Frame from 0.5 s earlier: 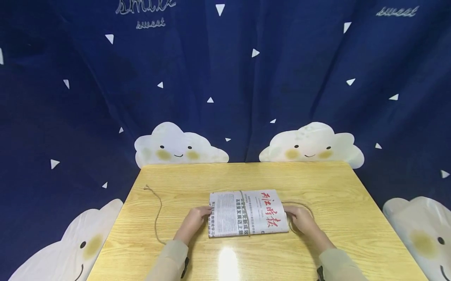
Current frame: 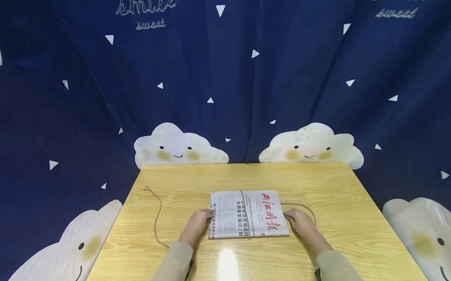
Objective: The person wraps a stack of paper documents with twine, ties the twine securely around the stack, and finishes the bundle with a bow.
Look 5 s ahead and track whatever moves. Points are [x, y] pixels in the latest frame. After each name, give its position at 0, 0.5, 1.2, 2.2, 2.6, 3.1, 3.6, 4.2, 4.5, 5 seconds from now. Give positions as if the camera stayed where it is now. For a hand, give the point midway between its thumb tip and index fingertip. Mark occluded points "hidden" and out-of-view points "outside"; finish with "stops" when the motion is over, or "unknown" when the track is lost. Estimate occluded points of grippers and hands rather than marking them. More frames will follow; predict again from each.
left hand: [215, 216] [215, 215] [214, 215] [215, 215] [217, 212] [213, 213] [200, 210] [214, 194] [230, 197] [247, 215]
right hand: [287, 215] [298, 208] [325, 212] [294, 220] [292, 210] [284, 209] stops

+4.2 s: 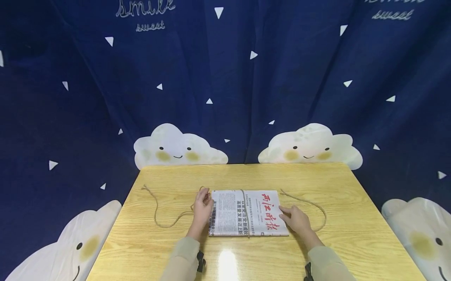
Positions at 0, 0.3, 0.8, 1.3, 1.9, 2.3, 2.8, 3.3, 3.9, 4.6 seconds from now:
left hand: [213, 194] [229, 197] [246, 215] [241, 214] [217, 210] [219, 213] stops
right hand: [281, 211] [281, 212] [281, 211] [282, 211] [281, 211] [282, 211] [280, 209] [253, 197] [262, 206] [285, 205]

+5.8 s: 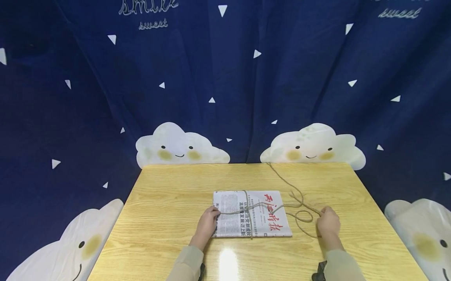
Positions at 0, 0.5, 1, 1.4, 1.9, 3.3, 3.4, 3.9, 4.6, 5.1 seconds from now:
right hand: [324, 215] [331, 210] [311, 191] [277, 188] [262, 194] [260, 200] [260, 200] [257, 203] [244, 190] [240, 202]

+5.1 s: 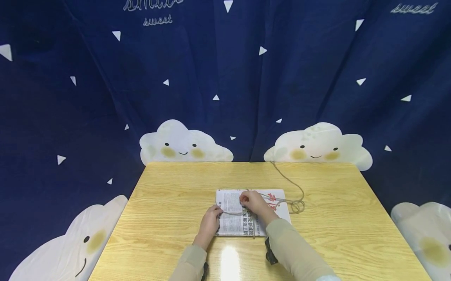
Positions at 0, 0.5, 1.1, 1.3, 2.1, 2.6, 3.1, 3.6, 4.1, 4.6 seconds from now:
length of brown twine: [251, 212] [251, 213] [252, 216] [252, 215] [252, 213] [252, 212] [254, 217] stops
left hand: [222, 213] [222, 213] [222, 213] [222, 213] [223, 213] [223, 213] [223, 213] [223, 213] [226, 211] [253, 234]
right hand: [243, 202] [244, 207] [249, 209] [250, 201] [259, 228] [264, 231] [274, 248] [279, 258] [287, 224] [301, 203]

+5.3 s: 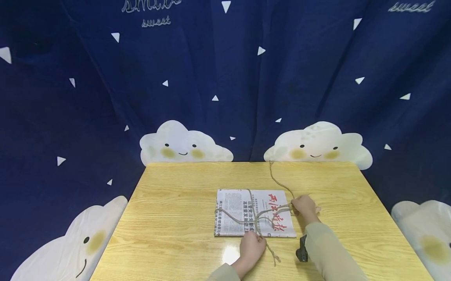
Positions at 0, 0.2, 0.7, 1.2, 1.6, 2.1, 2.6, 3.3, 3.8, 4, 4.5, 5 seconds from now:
stack of folded newspapers: [254, 213] [254, 213] [254, 213] [254, 213] [254, 213] [255, 212] [249, 208] [251, 205] [252, 206] [253, 206] [251, 206] [249, 204]
length of brown twine: [256, 218] [257, 217] [256, 214] [256, 213] [255, 212] [255, 213] [250, 208] stops
left hand: [263, 243] [263, 245] [263, 246] [262, 241] [263, 240] [263, 237] [245, 228] [232, 212] [232, 206] [233, 205] [229, 201] [224, 200]
right hand: [297, 206] [297, 200] [300, 186] [291, 192] [277, 189] [274, 197] [279, 202] [280, 221] [272, 230] [274, 230] [289, 219] [300, 218]

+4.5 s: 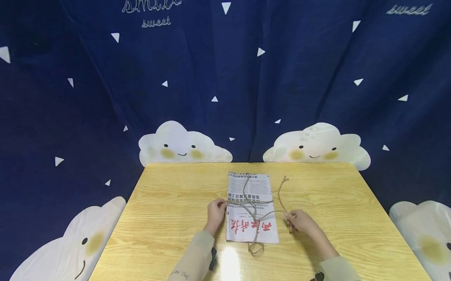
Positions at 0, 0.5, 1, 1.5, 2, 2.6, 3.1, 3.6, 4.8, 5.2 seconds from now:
left hand: [229, 202] [224, 201] [215, 200] [221, 200] [227, 202] [226, 203] [217, 203] [209, 203] [230, 205] [233, 208]
right hand: [288, 219] [300, 219] [304, 219] [297, 211] [271, 209] [268, 210] [276, 208] [281, 208] [264, 206] [271, 211]

